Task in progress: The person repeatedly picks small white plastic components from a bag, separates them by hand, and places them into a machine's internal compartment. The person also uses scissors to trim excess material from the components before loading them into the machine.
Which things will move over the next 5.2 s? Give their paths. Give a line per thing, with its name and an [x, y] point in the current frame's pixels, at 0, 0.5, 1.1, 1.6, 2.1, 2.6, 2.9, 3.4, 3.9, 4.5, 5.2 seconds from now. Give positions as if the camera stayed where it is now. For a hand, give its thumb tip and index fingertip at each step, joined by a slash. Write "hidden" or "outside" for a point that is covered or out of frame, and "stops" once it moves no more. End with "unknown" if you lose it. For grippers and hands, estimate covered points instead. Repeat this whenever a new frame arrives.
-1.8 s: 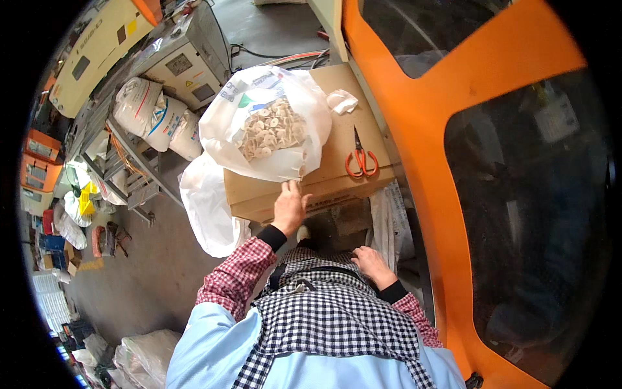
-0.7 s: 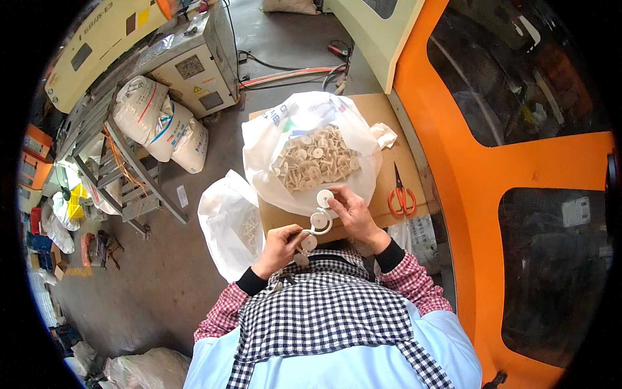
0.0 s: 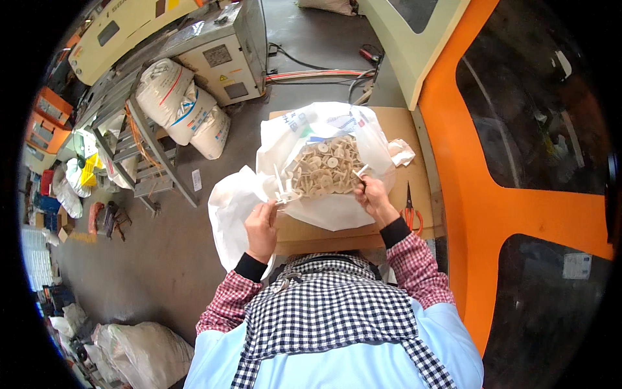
white S-shaped plastic runner: [286, 195] [303, 198] [319, 210] [321, 201] [317, 190] [320, 202] [307, 226] [266, 235] hidden hidden hidden
white plastic disc with stem: [323, 229] [331, 221] [337, 213] hidden hidden hidden hidden hidden hidden hidden hidden
white plastic disc with stem: [304, 227] [314, 203] [322, 203] [328, 204] [351, 166] hidden hidden hidden hidden hidden hidden
white plastic disc with stem: [285, 223] [291, 183] [306, 184] [318, 185] [316, 178] [318, 219] [320, 226] hidden hidden hidden hidden
orange sliding machine door: [520, 258] [520, 258] [520, 258] [520, 258] [520, 258] [520, 258] [520, 258] [520, 258] [520, 258] [520, 258] [563, 352]
left hand: [277, 210]/[277, 201] [308, 205]/[311, 206] [320, 218]/[323, 213] [317, 205]/[323, 209] [317, 202]/[321, 199] [307, 214]/[315, 215] [306, 227]/[303, 226] [267, 236]/[266, 231] [254, 249]/[247, 243] [384, 278]/[392, 276] outside
right hand: [360, 173]/[357, 180] [336, 222]/[329, 212] [337, 211]/[338, 214] [336, 218]/[333, 212] [342, 176]/[343, 169] [332, 225]/[322, 219] [323, 224]/[319, 221] [346, 179]/[342, 177] [352, 203]/[353, 197] [377, 278]/[378, 275] [398, 322]/[402, 321]

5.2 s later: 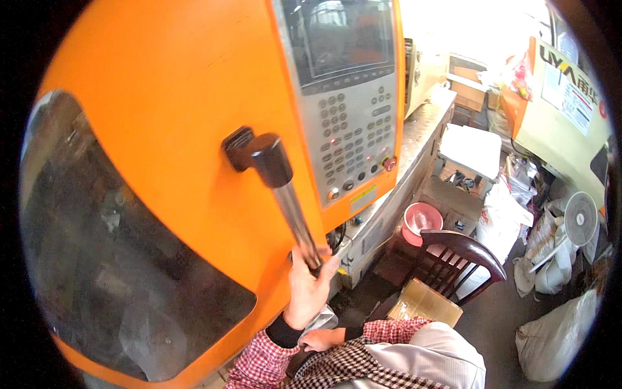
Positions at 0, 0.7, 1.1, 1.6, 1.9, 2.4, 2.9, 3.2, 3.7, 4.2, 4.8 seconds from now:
orange sliding machine door: [160, 204] [121, 267] [110, 325] [109, 356] [110, 365] [90, 358] stops
handful of small metal inserts: hidden hidden hidden hidden hidden [241, 313] [242, 297] [245, 324] [258, 362] [260, 361] [262, 356]
left hand: [332, 261]/[314, 246] [267, 318]/[269, 320] [197, 364]/[195, 366] [164, 382]/[166, 384] [163, 388]/outside [228, 303]/[241, 299] [228, 292]/[242, 287] [237, 320]/[242, 314] [250, 359]/[254, 356] [254, 356]/[258, 355] [255, 349]/[259, 348]
right hand: [306, 354]/[305, 346] [297, 355]/[297, 348] [276, 346]/[275, 342] [258, 278]/[250, 277] [258, 279]/[253, 278] [247, 284]/[244, 280] [242, 284]/[239, 282] [242, 312]/[238, 311] [251, 299]/[247, 296] [262, 282]/[260, 280] [261, 285]/[258, 280]

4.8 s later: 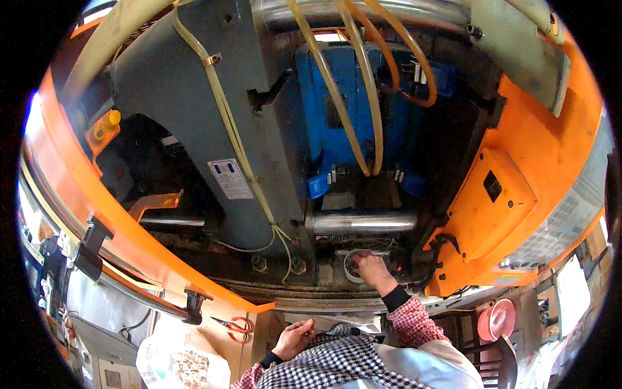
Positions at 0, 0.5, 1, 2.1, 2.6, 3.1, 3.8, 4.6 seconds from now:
handful of small metal inserts: [308, 332] [309, 329] [308, 323] [289, 314] [290, 338] [291, 329] [293, 313] [290, 291]
white plastic runner with discs: hidden hidden hidden [289, 109] [312, 96] [213, 367] [203, 383] hidden
left hand: [309, 321]/[313, 324] [310, 320]/[314, 323] [309, 315]/[314, 317] [289, 302]/[291, 308] [284, 330]/[290, 329] [281, 349]/[288, 348] [289, 310]/[299, 310] [285, 276]/[291, 277]
right hand: [359, 269]/[361, 262] [360, 265]/[361, 260] [317, 312]/[310, 300] [286, 272]/[286, 263] [320, 92]/[322, 97] [232, 350]/[224, 347] [295, 309]/[292, 307] [295, 126]/[297, 125]

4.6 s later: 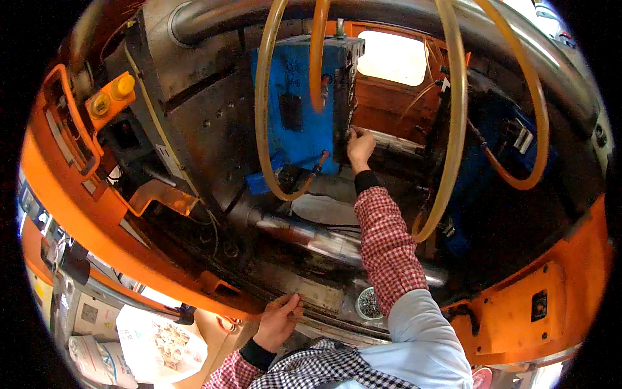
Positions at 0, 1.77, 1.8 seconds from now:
left hand: [294, 296]/[300, 298] [305, 292]/[313, 285] [301, 293]/[309, 287]
right hand: [354, 130]/[356, 130] [359, 119]/[361, 118] [356, 117]/[358, 116]

